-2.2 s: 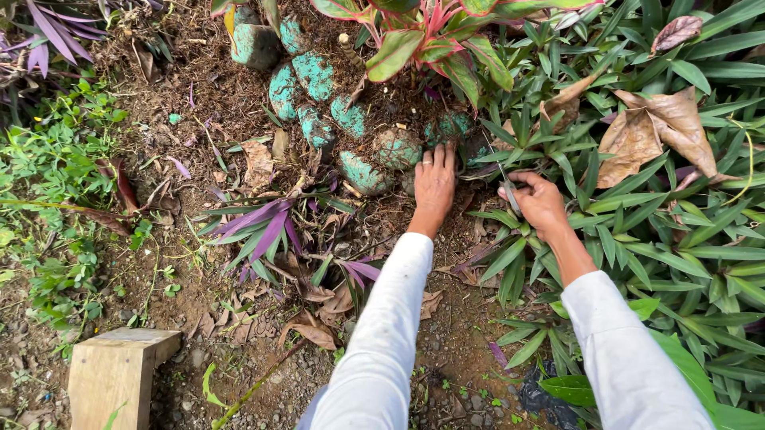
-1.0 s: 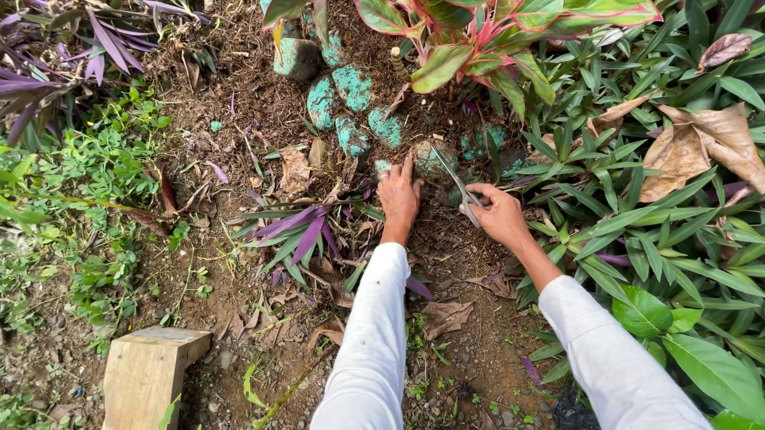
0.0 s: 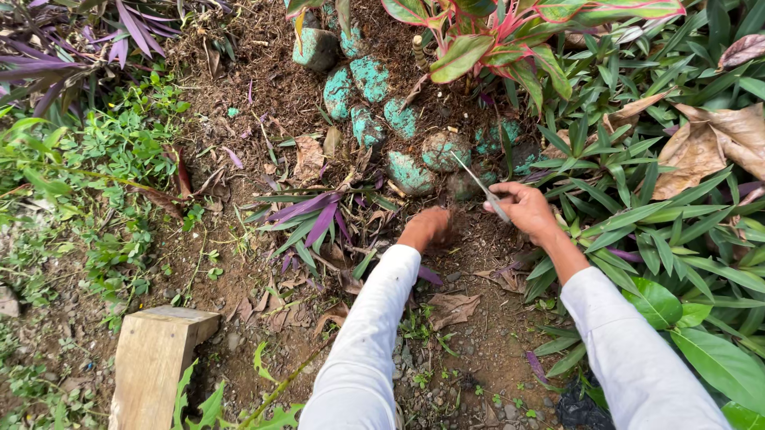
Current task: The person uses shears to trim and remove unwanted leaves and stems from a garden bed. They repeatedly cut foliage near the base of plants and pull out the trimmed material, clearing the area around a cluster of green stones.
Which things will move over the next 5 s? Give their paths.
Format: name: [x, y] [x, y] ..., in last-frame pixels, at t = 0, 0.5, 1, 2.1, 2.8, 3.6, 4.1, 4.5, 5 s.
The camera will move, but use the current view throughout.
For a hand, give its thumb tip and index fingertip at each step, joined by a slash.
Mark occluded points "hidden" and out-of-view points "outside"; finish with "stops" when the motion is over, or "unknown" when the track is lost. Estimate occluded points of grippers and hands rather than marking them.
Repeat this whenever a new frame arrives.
metal shears: [489, 196] [511, 188] [512, 195] [503, 194] [512, 193] [536, 190] [525, 190] [521, 197] [613, 182]
left hand: [440, 230]/[441, 228] [454, 176]/[429, 162] [434, 173]/[436, 167] [433, 181]/[435, 175] [461, 207]/[471, 194] [472, 179]/[480, 169] [488, 189]/[458, 185] [472, 173]/[467, 173] [541, 198]/[533, 167]
right hand: [485, 207]/[487, 191] [507, 196]/[509, 184] [508, 203]/[509, 190] [500, 202]/[503, 190] [508, 201]/[511, 188] [531, 200]/[535, 187] [521, 200]/[526, 188] [518, 207]/[523, 194] [606, 181]/[609, 174]

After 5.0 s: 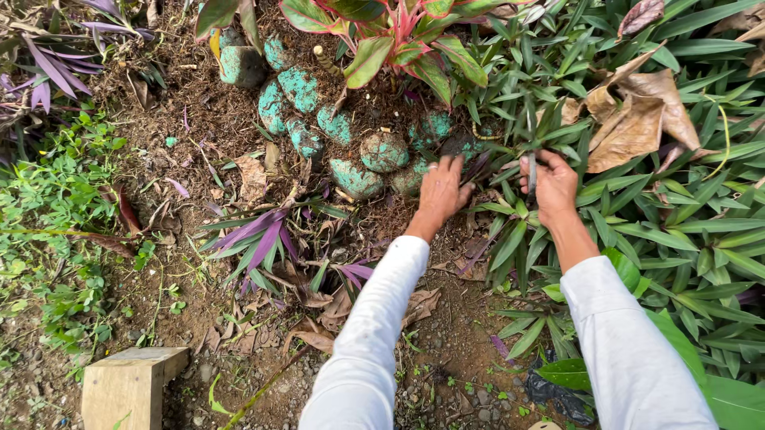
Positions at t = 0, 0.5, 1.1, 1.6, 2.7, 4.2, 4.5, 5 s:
metal shears: [532, 160] [530, 160] [530, 158] [522, 166] [546, 169] [572, 128] [550, 188] [557, 200]
green rosette plant cutting: hidden hidden hidden hidden hidden [462, 157] [454, 171] hidden
left hand: [472, 186]/[459, 156] [422, 180]/[426, 175] [465, 150]/[477, 129] [458, 142]/[458, 138] [477, 182]/[471, 166] [492, 170]/[488, 166] [485, 173]/[494, 179] [510, 223]/[518, 211]
right hand: [524, 160]/[528, 153] [521, 165]/[526, 157] [521, 162]/[526, 156] [513, 169]/[513, 164] [545, 158]/[541, 163] [584, 134]/[560, 136] [550, 190]/[552, 203] [551, 205]/[558, 211]

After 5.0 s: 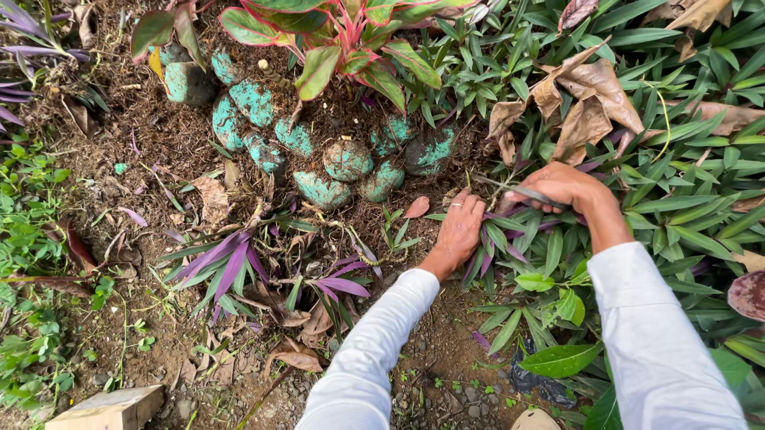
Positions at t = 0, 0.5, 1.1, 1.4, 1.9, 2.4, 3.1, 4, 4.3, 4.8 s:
metal shears: [516, 190] [499, 192] [527, 198] [505, 207] [522, 195] [518, 223] [482, 247] [474, 251] [473, 254] [461, 246]
green rosette plant cutting: hidden hidden [418, 158] [432, 153] [458, 153] hidden hidden [431, 205] [418, 183] [414, 181]
left hand: [475, 217]/[482, 205] [472, 216]/[475, 210] [429, 173]/[432, 182] [442, 173]/[444, 179] [461, 175]/[449, 178] [453, 202]/[452, 187] [432, 217]/[445, 218] [424, 210]/[430, 208] [422, 200]/[426, 194] [425, 205]/[424, 199]
right hand: [511, 196]/[519, 200] [492, 200]/[499, 204] [515, 201]/[528, 210] [486, 208]/[504, 220] [515, 198]/[515, 204] [507, 223]/[512, 226] [476, 234]/[474, 247] [477, 233]/[462, 244] [479, 240]/[462, 250] [468, 244]/[450, 251]

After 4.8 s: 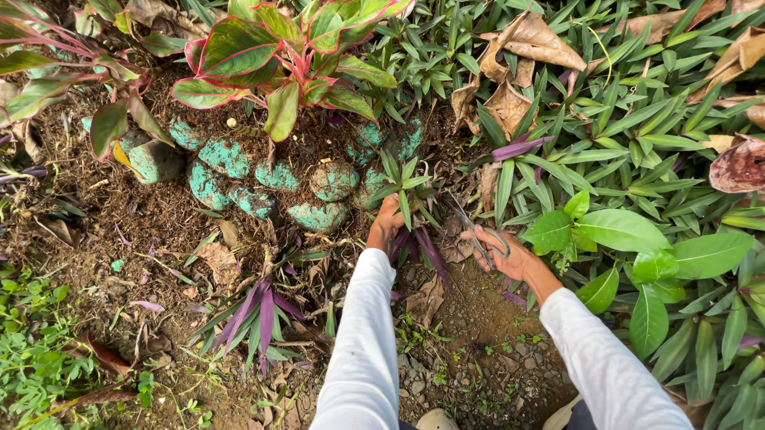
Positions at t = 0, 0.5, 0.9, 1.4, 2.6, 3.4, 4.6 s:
metal shears: [471, 229] [463, 227] [463, 225] [459, 217] [554, 172] [509, 184] [504, 168]
green rosette plant cutting: [403, 186] [406, 190] [385, 192] [363, 242] hidden hidden hidden
purple-leaved plant clump with roots: [502, 155] [502, 155] [502, 155] [502, 155] [502, 155] [439, 102] [431, 131]
left hand: [421, 204]/[418, 199] [428, 206]/[427, 202] [408, 210]/[402, 192] [344, 251]/[339, 246] [487, 202]/[487, 197] [426, 141]/[427, 143] [402, 163]/[408, 173]
right hand: [477, 225]/[462, 238] [456, 217]/[453, 227] [454, 221]/[454, 230] [445, 216]/[449, 224] [548, 179]/[543, 179] [523, 207]/[522, 181] [523, 190]/[518, 158]

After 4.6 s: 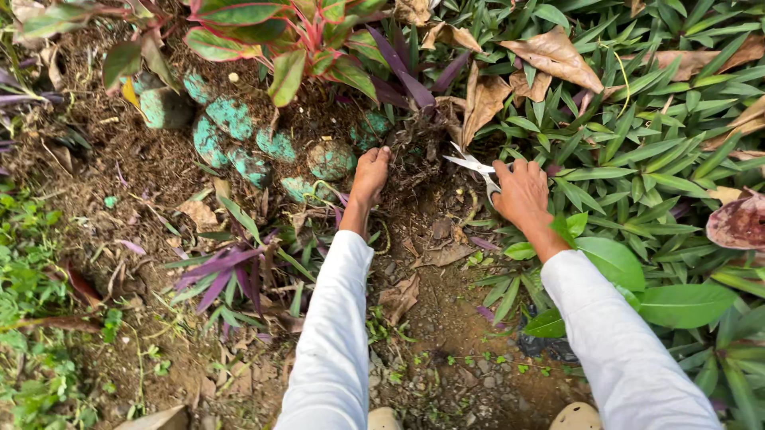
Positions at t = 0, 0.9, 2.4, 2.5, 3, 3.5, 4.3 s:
metal shears: [480, 168] [507, 157] [426, 209] [435, 199] [479, 167] [540, 178] [556, 306]
purple-leaved plant clump with roots: [418, 119] [342, 213] [235, 297] [229, 295] [232, 288] stops
bunch of purple and green leaf cuttings: [222, 271] [222, 271] [185, 312] [181, 313] [174, 306] stops
left hand: [386, 147]/[391, 158] [323, 240]/[332, 247] [344, 275]/[318, 256] [323, 279]/[298, 265] [399, 235]/[383, 210] [527, 269]/[524, 240] [464, 237]/[463, 240]
right hand: [495, 194]/[495, 161] [523, 169]/[516, 152] [430, 225]/[430, 204] [436, 214]/[440, 193] [479, 176]/[477, 170] [542, 195]/[529, 177] [544, 327]/[561, 301]

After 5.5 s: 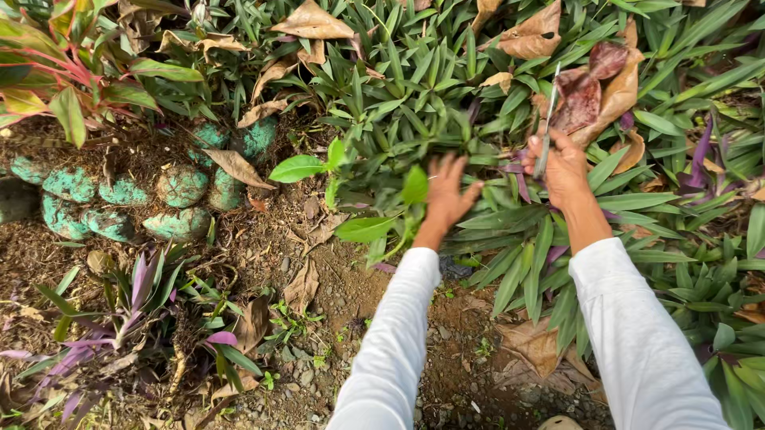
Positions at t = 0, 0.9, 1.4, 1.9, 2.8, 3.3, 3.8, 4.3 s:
metal shears: [546, 134] [502, 156] [544, 207] [538, 217] [535, 224] [525, 208] [533, 205] [540, 218]
brown stem cutting with narrow leaves: hidden hidden [433, 191] [442, 199] [438, 192] [441, 194] [415, 159] hidden
left hand: [478, 187]/[463, 159] [441, 210]/[451, 189] [433, 188]/[429, 174] [444, 200]/[448, 197] [429, 193]/[429, 178] [434, 196]/[437, 187] [417, 157]/[412, 154] [462, 194]/[470, 178]
right hand: [534, 141]/[537, 130] [505, 176]/[494, 160] [528, 203]/[523, 204] [517, 203]/[521, 220] [515, 207]/[514, 224] [503, 189]/[511, 207] [514, 186]/[511, 204] [523, 197]/[521, 213]

